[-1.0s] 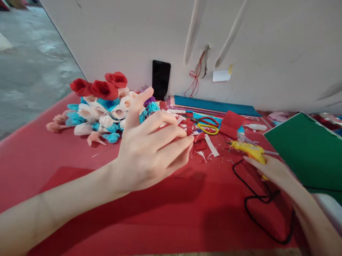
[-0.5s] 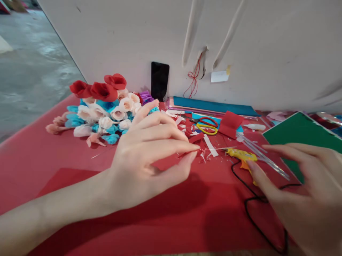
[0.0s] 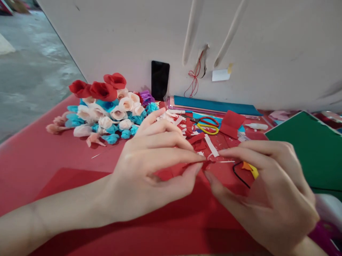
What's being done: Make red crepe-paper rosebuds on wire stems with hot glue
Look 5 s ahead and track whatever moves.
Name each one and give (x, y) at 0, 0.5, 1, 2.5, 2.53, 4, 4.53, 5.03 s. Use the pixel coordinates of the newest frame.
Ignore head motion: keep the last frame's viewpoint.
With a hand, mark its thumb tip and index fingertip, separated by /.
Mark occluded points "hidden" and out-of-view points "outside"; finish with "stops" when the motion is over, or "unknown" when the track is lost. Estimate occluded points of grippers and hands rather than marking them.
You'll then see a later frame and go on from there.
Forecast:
red crepe-paper bud on wire stem: (204, 162) (208, 165) (209, 166) (209, 172) (209, 173) (186, 156) (189, 159) (190, 158)
left hand: (197, 157)/(204, 162) (200, 162)/(207, 165) (201, 161)/(210, 167) (202, 167)/(208, 175) (202, 168)/(208, 176) (182, 153)/(180, 160) (186, 155)/(182, 163) (185, 157)/(184, 164)
right hand: (212, 167)/(225, 154) (217, 170)/(227, 175) (230, 170)/(233, 176) (220, 171)/(219, 174) (221, 170)/(219, 173) (214, 135)/(213, 138) (207, 140)/(208, 135) (205, 140)/(206, 134)

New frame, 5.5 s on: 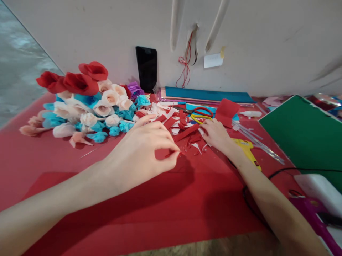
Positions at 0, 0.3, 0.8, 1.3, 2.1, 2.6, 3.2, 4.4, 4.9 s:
red crepe-paper bud on wire stem: (181, 151) (181, 152) (187, 150) (187, 150) (188, 151) (188, 152) (188, 152) (193, 157) (193, 159)
white paper strip: (206, 137) (206, 137) (196, 129) (196, 137) (202, 136) (197, 140) stops
left hand: (177, 151)/(175, 158) (175, 148)/(175, 158) (182, 148)/(183, 157) (181, 148)/(179, 158) (183, 149)/(181, 157) (182, 149)/(180, 159) (181, 149)/(180, 159) (186, 158)/(193, 164) (187, 157)/(191, 164)
right hand: (199, 131)/(199, 124) (201, 127)/(203, 120) (225, 115)/(219, 114) (219, 123)/(211, 125) (210, 121)/(211, 121) (198, 132)/(198, 127) (198, 134)/(206, 104) (212, 154)/(199, 158) (212, 154)/(201, 162)

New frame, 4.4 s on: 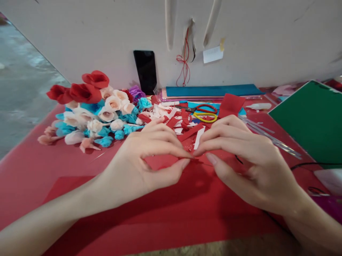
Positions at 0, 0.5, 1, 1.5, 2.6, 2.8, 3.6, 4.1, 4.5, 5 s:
red crepe-paper bud on wire stem: (192, 157) (192, 159) (192, 159) (190, 157) (195, 166) (194, 165) (190, 157) (191, 156) (194, 161) (197, 172)
left hand: (185, 159)/(192, 165) (187, 158)/(191, 165) (185, 159)/(190, 164) (186, 157)/(188, 162) (190, 166)/(190, 173) (190, 164)/(189, 174) (184, 156)/(189, 162) (183, 155)/(191, 160) (184, 159)/(191, 165) (187, 167)/(198, 174)
right hand: (212, 154)/(198, 158) (212, 154)/(201, 162) (211, 155)/(199, 163) (212, 164)/(206, 168) (202, 168)/(200, 171) (201, 167)/(197, 171) (202, 153)/(198, 161) (203, 152)/(196, 148) (205, 167)/(205, 169) (230, 108)/(231, 120)

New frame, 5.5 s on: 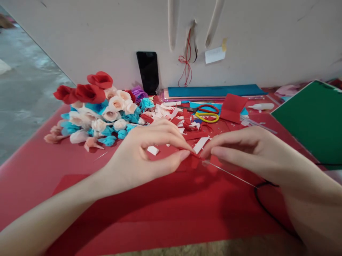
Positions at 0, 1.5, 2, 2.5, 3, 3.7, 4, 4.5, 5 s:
red crepe-paper bud on wire stem: (194, 156) (191, 147) (190, 145) (189, 142) (188, 143) (185, 143) stops
left hand: (186, 152)/(196, 157) (192, 157)/(202, 159) (190, 153)/(195, 150) (189, 151)/(194, 152) (192, 151)/(195, 157) (194, 150)/(200, 150) (192, 148)/(195, 151) (192, 148)/(194, 152) (193, 151)/(195, 154)
right hand: (210, 152)/(204, 162) (203, 162)/(204, 166) (203, 157)/(203, 161) (202, 150)/(204, 155) (202, 152)/(200, 156) (201, 153)/(199, 158) (202, 154)/(199, 157) (197, 156)/(196, 159) (197, 159)/(191, 154)

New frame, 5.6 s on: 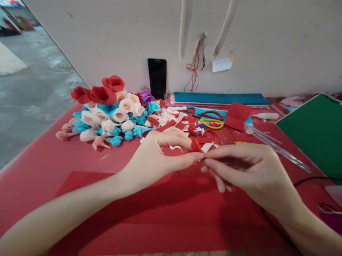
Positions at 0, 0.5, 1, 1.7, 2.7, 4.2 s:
red crepe-paper bud on wire stem: (196, 147) (204, 164) (207, 169) (214, 150) (211, 155) (210, 154)
left hand: (202, 156)/(199, 162) (204, 173)/(201, 177) (206, 180)/(202, 184) (199, 153)/(212, 149) (203, 163)/(211, 157) (203, 157)/(212, 153)
right hand: (206, 163)/(203, 165) (209, 162)/(205, 160) (208, 173)/(206, 171) (217, 149)/(221, 150) (211, 154)/(219, 161) (209, 158)/(215, 162)

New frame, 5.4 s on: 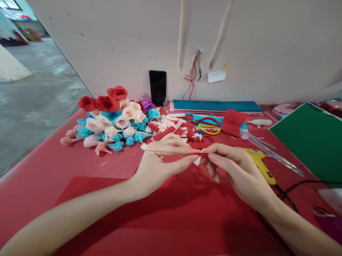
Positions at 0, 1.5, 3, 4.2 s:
yellow hot glue gun: (257, 158) (257, 158) (258, 150) (241, 168)
red crepe-paper bud on wire stem: (204, 155) (208, 161) (202, 173) (198, 170)
left hand: (196, 158)/(203, 155) (198, 164)/(205, 161) (197, 171)/(198, 176) (194, 171)/(199, 171)
right hand: (207, 153)/(203, 164) (209, 165)/(206, 163) (259, 160)/(261, 155) (227, 184)/(244, 173)

